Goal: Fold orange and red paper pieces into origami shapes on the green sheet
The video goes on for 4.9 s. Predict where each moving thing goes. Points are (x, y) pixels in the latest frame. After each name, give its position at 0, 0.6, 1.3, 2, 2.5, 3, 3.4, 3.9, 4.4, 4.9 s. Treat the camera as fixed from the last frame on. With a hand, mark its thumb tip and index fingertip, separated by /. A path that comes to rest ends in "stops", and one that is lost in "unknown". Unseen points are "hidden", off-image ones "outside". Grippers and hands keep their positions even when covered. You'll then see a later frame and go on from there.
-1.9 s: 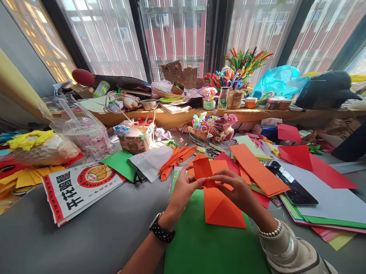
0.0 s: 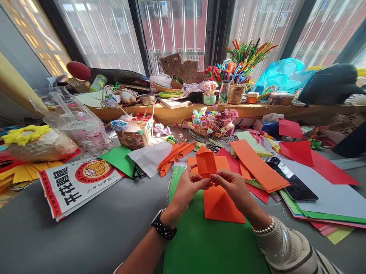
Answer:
small folded orange origami paper: (206, 166) (207, 166) (209, 167) (211, 166) (215, 164) (210, 166) (208, 164) (209, 178) stops
left hand: (213, 178)/(201, 165) (213, 179)/(204, 168) (215, 180)/(204, 168) (213, 180)/(201, 170) (214, 179)/(203, 168) (214, 182)/(202, 172) (211, 179)/(202, 168) (200, 170)/(200, 171) (206, 175)/(205, 177) (206, 176)/(208, 175)
right hand: (213, 175)/(211, 182) (217, 172)/(214, 183) (215, 171)/(219, 183) (213, 175)/(215, 184) (215, 173)/(219, 184) (216, 171)/(218, 180) (215, 171)/(213, 175) (218, 177)/(223, 188) (217, 176)/(215, 176) (219, 175)/(212, 171)

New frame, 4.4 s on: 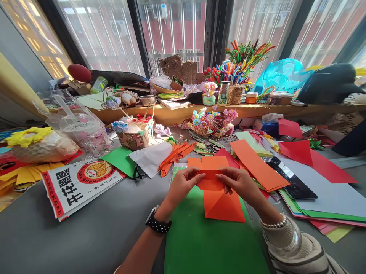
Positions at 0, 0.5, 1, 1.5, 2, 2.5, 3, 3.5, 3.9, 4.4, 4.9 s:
right hand: (217, 176)/(214, 176) (218, 175)/(212, 171) (219, 177)/(212, 174) (221, 173)/(215, 169) (218, 176)/(210, 170) (219, 178)/(210, 175) (217, 174)/(210, 175) (215, 174)/(212, 177) stops

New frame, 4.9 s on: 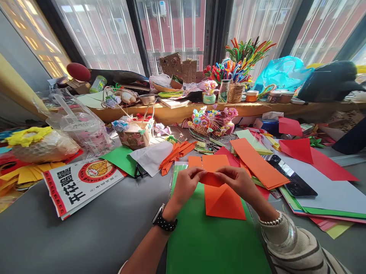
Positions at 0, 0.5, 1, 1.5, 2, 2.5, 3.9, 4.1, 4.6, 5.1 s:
left hand: (204, 171)/(208, 174) (204, 171)/(205, 173) (203, 172)/(204, 174) (203, 171)/(205, 176) (204, 171)/(205, 175) (203, 170)/(204, 173) (215, 179)/(202, 171) (216, 181)/(204, 172) (201, 168)/(191, 164) (208, 176)/(207, 174)
right hand: (216, 173)/(214, 178) (219, 172)/(216, 176) (218, 173)/(216, 175) (219, 171)/(217, 177) (219, 171)/(217, 174) (220, 170)/(218, 173) (214, 172)/(215, 181) (214, 171)/(218, 181) (209, 177)/(215, 186) (214, 173)/(217, 181)

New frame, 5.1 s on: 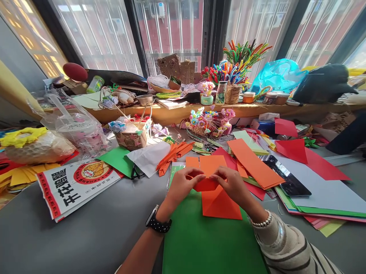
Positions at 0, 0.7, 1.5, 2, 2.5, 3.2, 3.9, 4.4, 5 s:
small folded orange origami paper: (206, 184) (202, 168) (206, 175) (204, 179) (205, 179) (207, 177) (206, 178) (207, 181) (204, 175)
left hand: (205, 177)/(204, 175) (199, 169)/(199, 170) (203, 175)/(201, 175) (202, 170)/(205, 177) (205, 177)/(205, 177) (204, 176)/(203, 174) (204, 173)/(204, 174) (206, 177)/(207, 180) (202, 174)/(201, 177)
right hand: (211, 174)/(214, 181) (206, 179)/(207, 181) (213, 173)/(209, 172) (214, 176)/(207, 174) (210, 178)/(206, 176) (211, 174)/(210, 177) (211, 175)/(210, 178) (210, 177)/(208, 180) (220, 166)/(218, 168)

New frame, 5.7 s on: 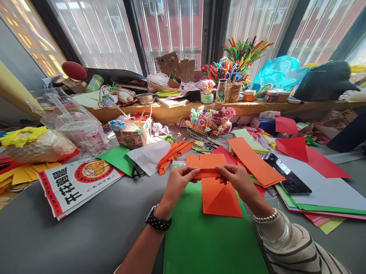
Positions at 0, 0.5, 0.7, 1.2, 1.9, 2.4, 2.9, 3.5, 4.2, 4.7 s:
small folded orange origami paper: (207, 173) (206, 172) (205, 169) (200, 166) (204, 166) (207, 164) stops
left hand: (201, 170)/(201, 172) (201, 170)/(200, 167) (200, 168)/(195, 161) (204, 172)/(204, 172) (205, 172)/(205, 170) (208, 175)/(203, 168) (206, 174)/(205, 172) (210, 176)/(205, 178) (208, 173)/(208, 177) (209, 175)/(210, 180)
right hand: (217, 167)/(215, 175) (216, 169)/(212, 172) (216, 168)/(212, 172) (208, 175)/(207, 181) (210, 172)/(211, 182) (210, 172)/(211, 181) (211, 172)/(214, 181) (210, 174)/(213, 181) (214, 169)/(212, 177) (211, 172)/(212, 179)

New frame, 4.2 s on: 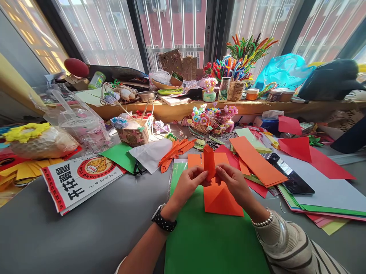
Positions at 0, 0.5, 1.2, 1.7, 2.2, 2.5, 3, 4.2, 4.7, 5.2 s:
small folded orange origami paper: (209, 164) (211, 164) (213, 170) (213, 173) (212, 178) (212, 179) (212, 177) (214, 182) (206, 174) (203, 173)
left hand: (210, 172)/(210, 176) (212, 174)/(212, 178) (216, 179)/(213, 184) (218, 182)/(220, 183) (219, 183)/(222, 193) (219, 183)/(221, 194) (217, 179)/(220, 189) (216, 178)/(215, 189) (209, 171)/(209, 177) (207, 169)/(206, 172)
right hand: (216, 168)/(214, 176) (213, 171)/(213, 177) (216, 169)/(217, 177) (214, 170)/(216, 178) (216, 168)/(205, 174) (215, 168)/(210, 181) (213, 170)/(212, 177) (215, 167)/(212, 174) (211, 169)/(212, 175) (208, 173)/(212, 186)

